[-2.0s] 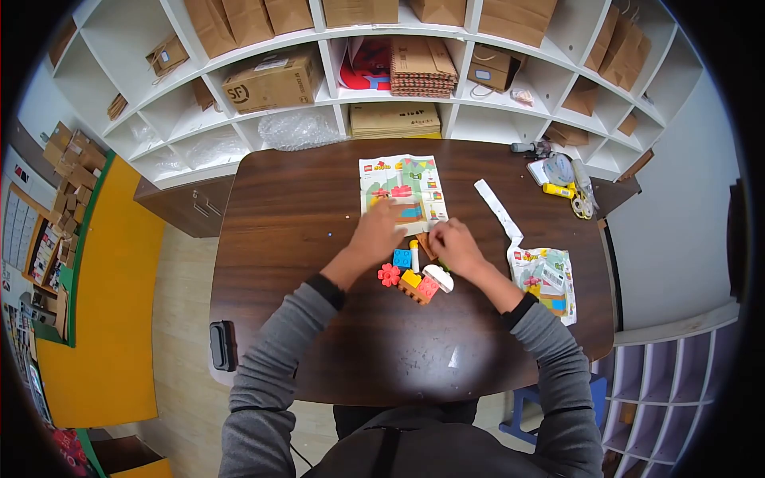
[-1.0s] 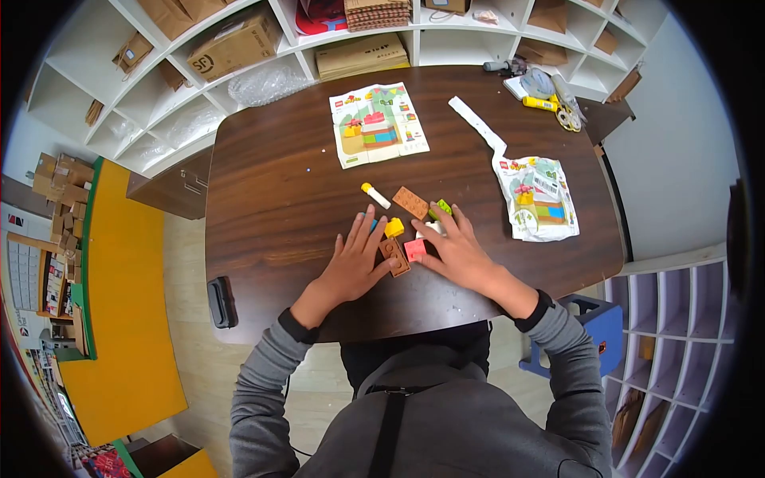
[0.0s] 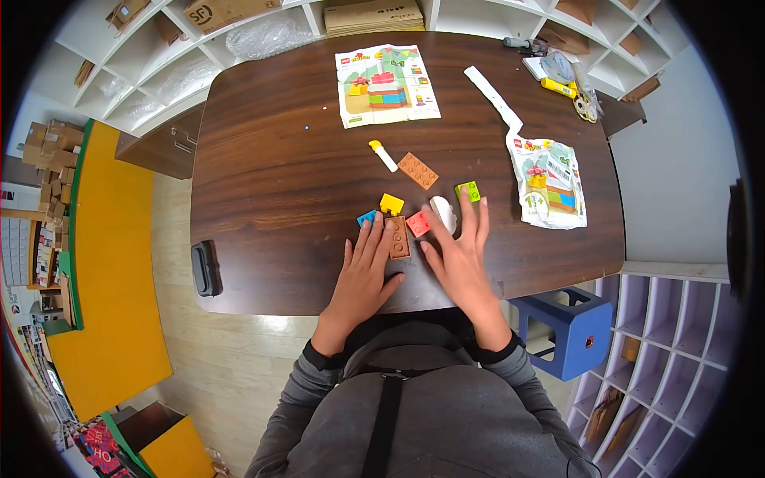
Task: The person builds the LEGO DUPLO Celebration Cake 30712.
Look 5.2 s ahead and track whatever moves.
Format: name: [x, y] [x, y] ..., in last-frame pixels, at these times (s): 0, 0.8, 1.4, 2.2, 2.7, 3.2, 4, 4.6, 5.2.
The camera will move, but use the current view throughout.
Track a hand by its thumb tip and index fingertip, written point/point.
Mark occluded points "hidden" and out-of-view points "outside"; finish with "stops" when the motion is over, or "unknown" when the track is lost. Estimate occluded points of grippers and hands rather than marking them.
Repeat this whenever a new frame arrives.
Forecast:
brown 2x4 DUPLO plate: [398, 238] [397, 237] [399, 238] [419, 253] [422, 262] [408, 256] [398, 254] stops
lime green DUPLO brick: [467, 192] [465, 192] [465, 193] [465, 193] [469, 190] [480, 220] [419, 251] stops
left hand: [401, 273]/[392, 222] [405, 271]/[384, 223] [398, 272]/[383, 225] [382, 267]/[367, 223] [415, 273]/[422, 253] [402, 266]/[398, 238] [400, 264]/[390, 240] [398, 264]/[389, 240] [382, 259]/[376, 232]
right hand: [430, 242]/[433, 206] [425, 238]/[433, 207] [398, 263]/[400, 237] [444, 264]/[429, 238] [489, 214]/[483, 189] [477, 233]/[485, 212] [406, 257]/[419, 234] [404, 261]/[416, 238] [410, 268]/[420, 237]

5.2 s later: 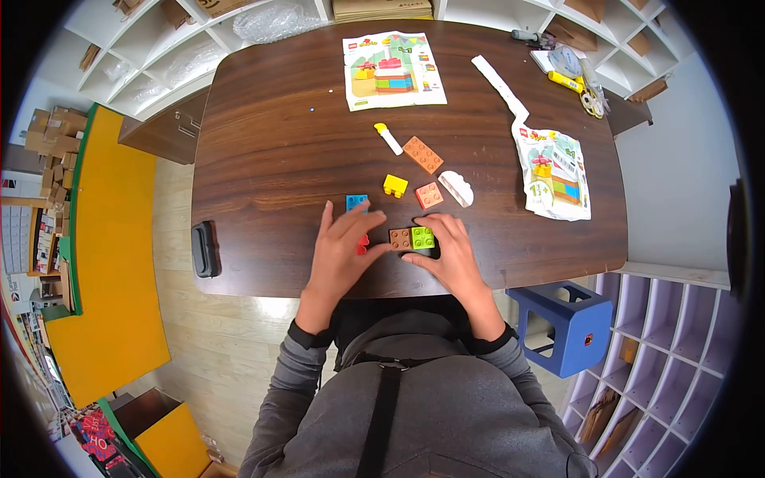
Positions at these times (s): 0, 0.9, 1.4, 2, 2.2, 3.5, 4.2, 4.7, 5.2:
brown 2x4 DUPLO plate: [423, 155] [423, 155] [423, 155] [423, 155] [421, 155] [411, 223] [401, 229] stops
blue DUPLO brick: [357, 203] [403, 240] [403, 242] [402, 239] [400, 233] hidden hidden hidden hidden
left hand: [384, 241]/[379, 213] [400, 251]/[405, 228] [397, 245]/[399, 230] [392, 242]/[393, 227] [388, 235]/[391, 221] [392, 233]/[382, 204] [372, 194]/[379, 173] [404, 187]/[404, 174] [402, 167]/[394, 157]
right hand: [412, 252]/[423, 219] [431, 251]/[429, 223] [428, 253]/[426, 228] [437, 198]/[426, 181] [440, 200]/[430, 179] [425, 234]/[411, 212] [421, 235]/[409, 213] [423, 240]/[413, 215] [419, 236]/[419, 221]

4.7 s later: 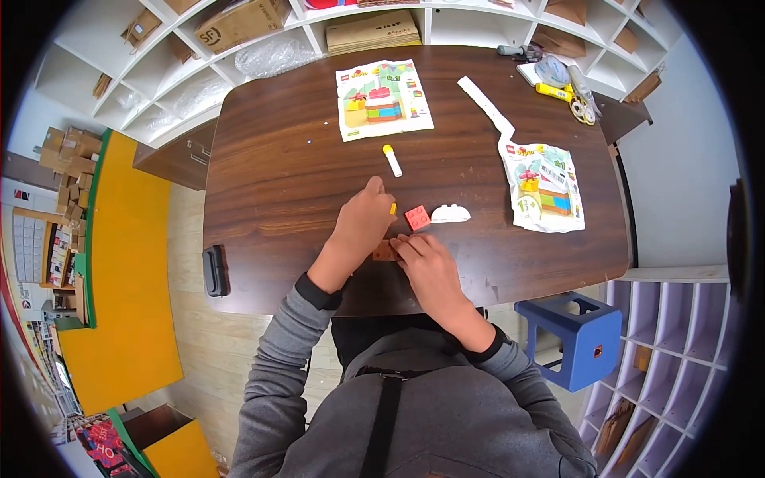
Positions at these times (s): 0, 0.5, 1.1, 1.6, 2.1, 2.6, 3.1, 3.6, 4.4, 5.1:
coral pink DUPLO brick: [417, 217] [417, 217] [417, 217] [417, 217] [413, 219] [415, 223] [429, 218] [394, 242] stops
white toy candle with yellow flame: [392, 161] [392, 161] [395, 180] [398, 201] stops
red DUPLO flower: [342, 271] [342, 271] [342, 271] [343, 269] [344, 267] [347, 262] [347, 257] [345, 256] [348, 259] [356, 253]
left hand: [392, 211]/[391, 199] [390, 192]/[383, 183] [412, 200]/[406, 185] [360, 248]/[354, 217] [348, 276]/[336, 252] [346, 268]/[340, 246] [341, 264]/[336, 242] [340, 263]/[336, 241] [348, 265]/[338, 243] [352, 256]/[354, 234]
right hand: [409, 260]/[399, 237] [406, 257]/[405, 242] [404, 260]/[407, 249] [402, 256]/[405, 244] [411, 243]/[410, 227] [423, 233]/[410, 211] [427, 229]/[423, 203] [394, 252]/[388, 225] stops

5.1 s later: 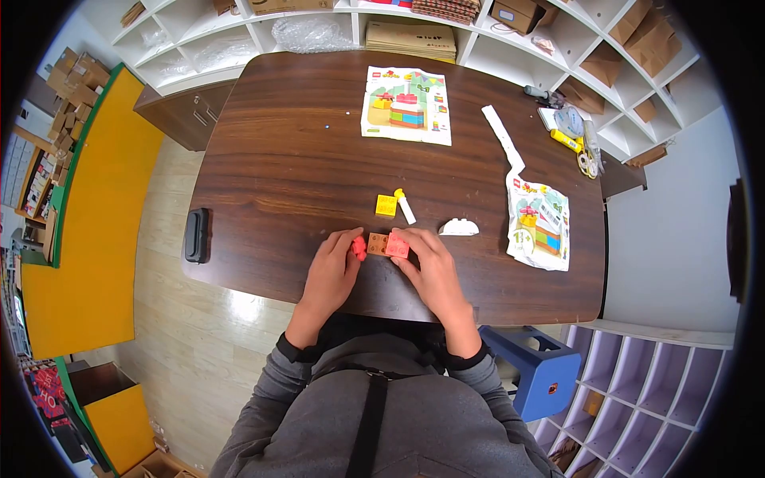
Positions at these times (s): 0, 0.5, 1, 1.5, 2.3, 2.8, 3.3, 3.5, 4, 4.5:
coral pink DUPLO brick: [398, 245] [433, 243] [418, 252] [418, 252] [418, 252] [418, 252] [418, 252] [418, 252] [413, 261] [454, 250]
white cloud-shaped DUPLO piece: [459, 227] [459, 227] [453, 223] [446, 242] [388, 251] [390, 251] [391, 251] [390, 252] [384, 244] [367, 228]
red DUPLO flower: [359, 247] [347, 247] [335, 247] stops
left hand: [351, 250]/[359, 228] [375, 254]/[375, 224] [382, 257]/[382, 233] [381, 257]/[381, 234] [375, 263]/[371, 230] [378, 262]/[375, 234] [379, 262]/[376, 238] [381, 260]/[374, 235] [371, 251]/[365, 231] [356, 240]/[344, 214]
right hand: [398, 255]/[401, 229] [433, 251]/[439, 228] [459, 224]/[467, 207] [449, 248]/[457, 237] [392, 264]/[392, 237] [395, 260]/[395, 235] [395, 264]/[394, 238] [394, 264]/[394, 238] [401, 262]/[401, 229] [448, 259]/[458, 232]

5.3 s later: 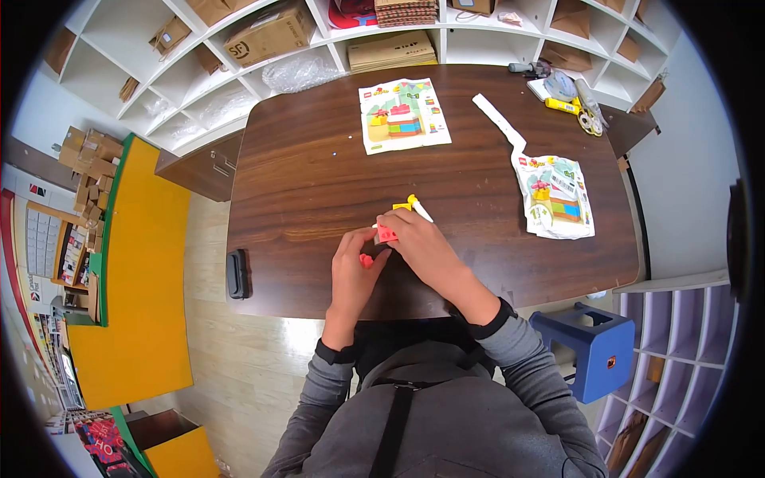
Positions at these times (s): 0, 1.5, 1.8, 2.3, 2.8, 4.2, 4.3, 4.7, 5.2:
coral pink DUPLO brick: [386, 233] [393, 224] [388, 222] [403, 220] [405, 223] [397, 224] stops
white cloud-shaped DUPLO piece: [377, 233] [385, 223] [395, 225] [412, 227] [398, 226] [407, 229] stops
white toy candle with yellow flame: [420, 208] hidden hidden hidden hidden [439, 203] [444, 199] [389, 198] [393, 218]
left hand: [385, 250]/[375, 228] [402, 232]/[388, 178] [404, 237]/[392, 184] [406, 235]/[396, 192] [406, 235]/[399, 195] [396, 242]/[398, 207] [395, 243]/[397, 209] [396, 243]/[393, 210] [396, 242]/[399, 205]
right hand: [391, 237]/[385, 218] [403, 224]/[391, 208] [397, 233]/[391, 209] [390, 208]/[411, 196] [384, 210]/[417, 205] [428, 209]/[434, 190] [433, 205]/[438, 187] [392, 197]/[389, 182] [399, 217]/[384, 202]

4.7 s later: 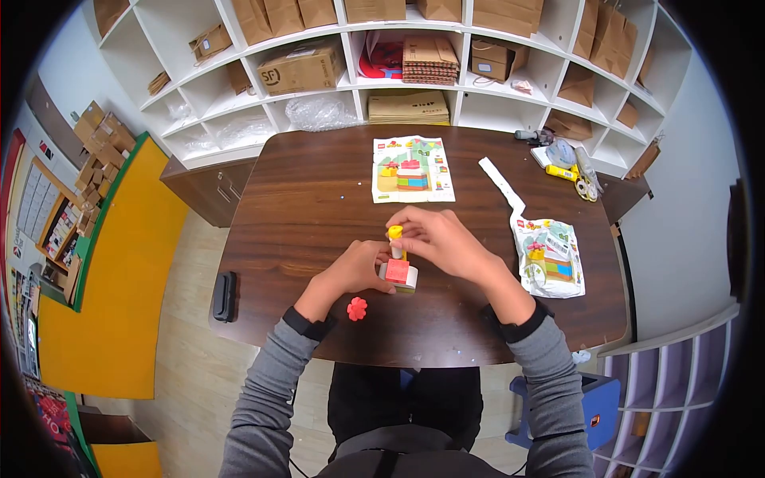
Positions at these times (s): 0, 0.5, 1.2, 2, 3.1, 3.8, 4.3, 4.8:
lime green DUPLO brick: [405, 289] [405, 289] [398, 275] [391, 259] [404, 261] hidden hidden hidden
coral pink DUPLO brick: [397, 270] [397, 272] [399, 277] [382, 240] [397, 245] [397, 244] [385, 250] [390, 254]
yellow DUPLO brick: [402, 255] [402, 255] [402, 255] [429, 262] [413, 265] [417, 263] stops
white cloud-shaped DUPLO piece: [405, 277] [405, 280] [404, 284] [386, 248] [397, 252] [397, 252] [387, 257] [392, 261]
white toy candle with yellow flame: [396, 241] [397, 261] [405, 265] [385, 225] [400, 230] [401, 231] [387, 238] [393, 240]
red DUPLO flower: [356, 308] [356, 308] [356, 308] [356, 308] [422, 259] stops
left hand: [394, 289]/[395, 257] [394, 287]/[401, 252] [395, 291]/[396, 261] [379, 260]/[375, 229] [393, 263]/[386, 234] [391, 259]/[388, 233] [383, 266]/[375, 240] [390, 271]/[377, 248]
right hand: [400, 240]/[398, 226] [404, 260]/[392, 244] [391, 244]/[393, 245] [431, 270]/[422, 252] [421, 267]/[420, 252] [426, 263]/[430, 250] [433, 258]/[427, 248] [430, 261]/[426, 245]

